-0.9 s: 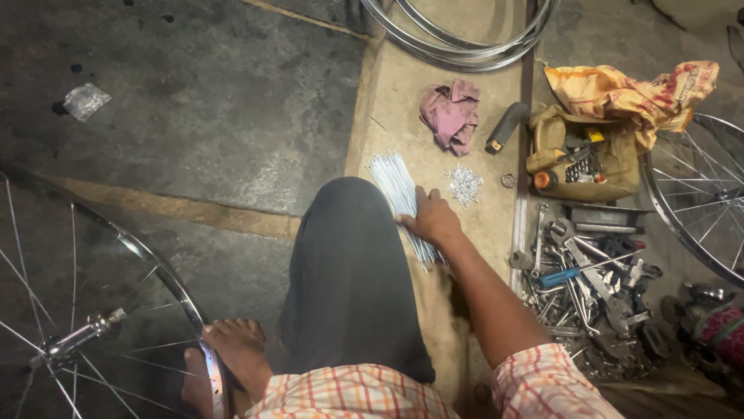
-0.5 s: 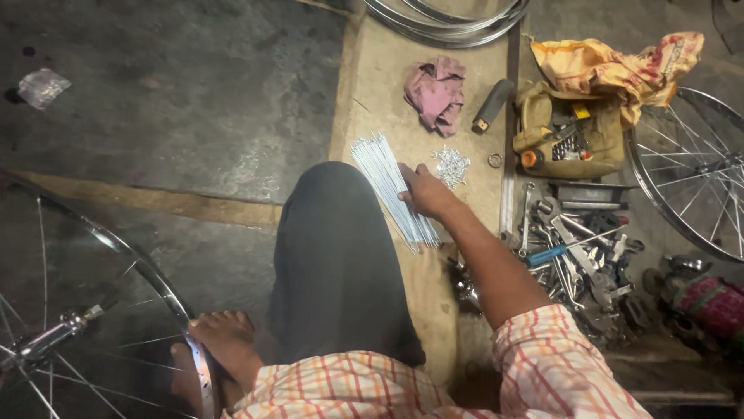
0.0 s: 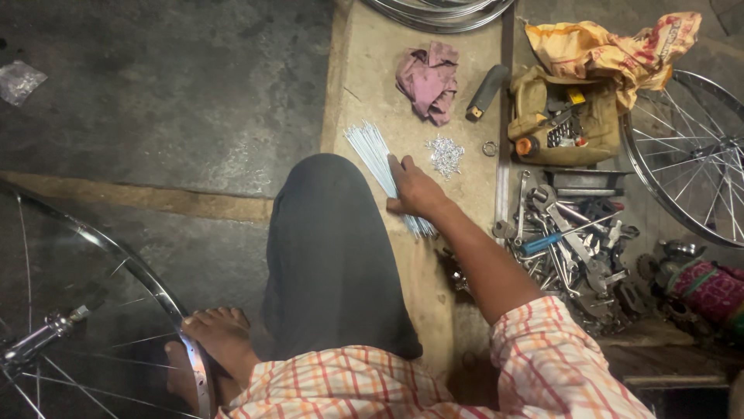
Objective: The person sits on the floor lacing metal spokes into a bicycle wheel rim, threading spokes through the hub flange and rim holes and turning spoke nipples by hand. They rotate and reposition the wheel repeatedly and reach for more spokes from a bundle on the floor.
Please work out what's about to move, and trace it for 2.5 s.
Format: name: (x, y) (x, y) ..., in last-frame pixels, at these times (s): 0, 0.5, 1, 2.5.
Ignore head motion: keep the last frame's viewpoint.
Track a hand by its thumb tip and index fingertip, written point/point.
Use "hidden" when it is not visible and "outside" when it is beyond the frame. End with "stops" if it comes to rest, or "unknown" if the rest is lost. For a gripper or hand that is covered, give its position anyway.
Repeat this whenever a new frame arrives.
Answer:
bundle of metal spokes: (389, 179) (386, 163) (380, 163) (431, 115)
left hand: (232, 312)/(214, 315) (227, 314)/(211, 318) (178, 325)/(185, 315) (180, 322)/(204, 311)
right hand: (392, 205)/(392, 155) (392, 185)/(392, 146) (370, 176)/(392, 151) (407, 113)/(415, 123)

